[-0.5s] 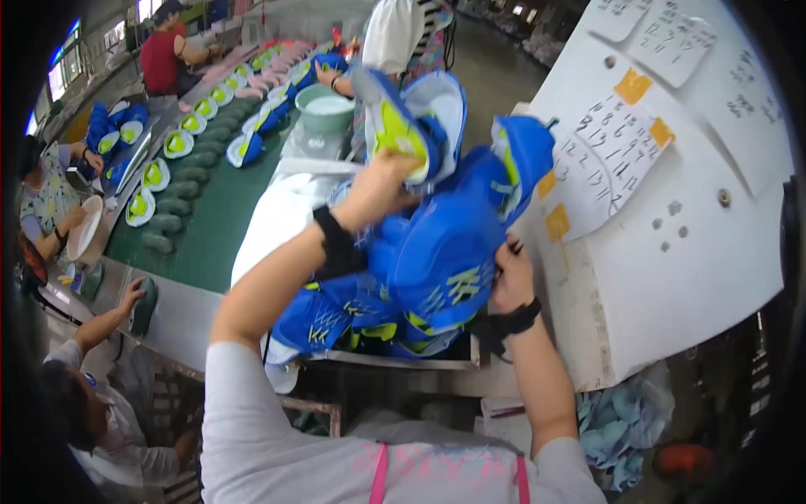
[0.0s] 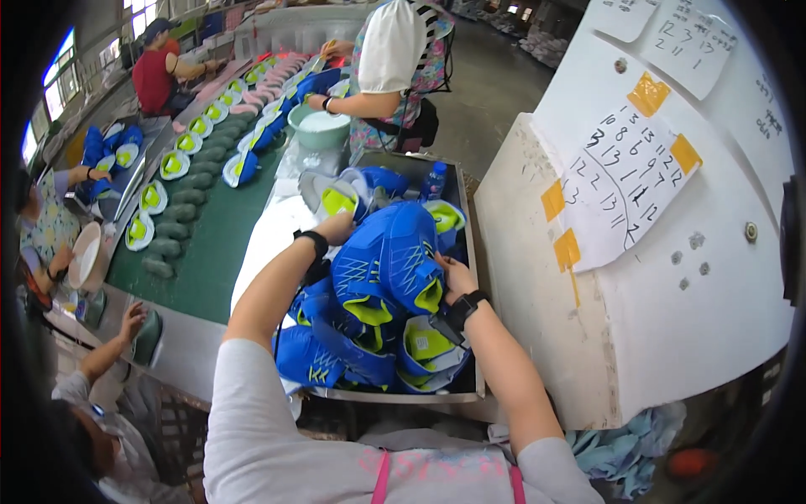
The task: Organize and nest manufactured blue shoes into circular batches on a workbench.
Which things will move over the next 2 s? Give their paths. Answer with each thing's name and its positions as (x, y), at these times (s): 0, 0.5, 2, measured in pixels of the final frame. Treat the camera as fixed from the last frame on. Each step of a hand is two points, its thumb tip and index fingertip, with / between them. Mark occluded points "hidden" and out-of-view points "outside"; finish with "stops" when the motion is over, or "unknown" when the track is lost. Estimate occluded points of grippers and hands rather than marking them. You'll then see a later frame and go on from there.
bunch of blue shoe uppers with lime lining: (384, 239) (395, 261) hidden
left hand: (360, 226)/(353, 221) (323, 211)/(335, 187) (538, 499)/(538, 494)
right hand: (436, 248)/(431, 255) (459, 299)/(456, 310) outside

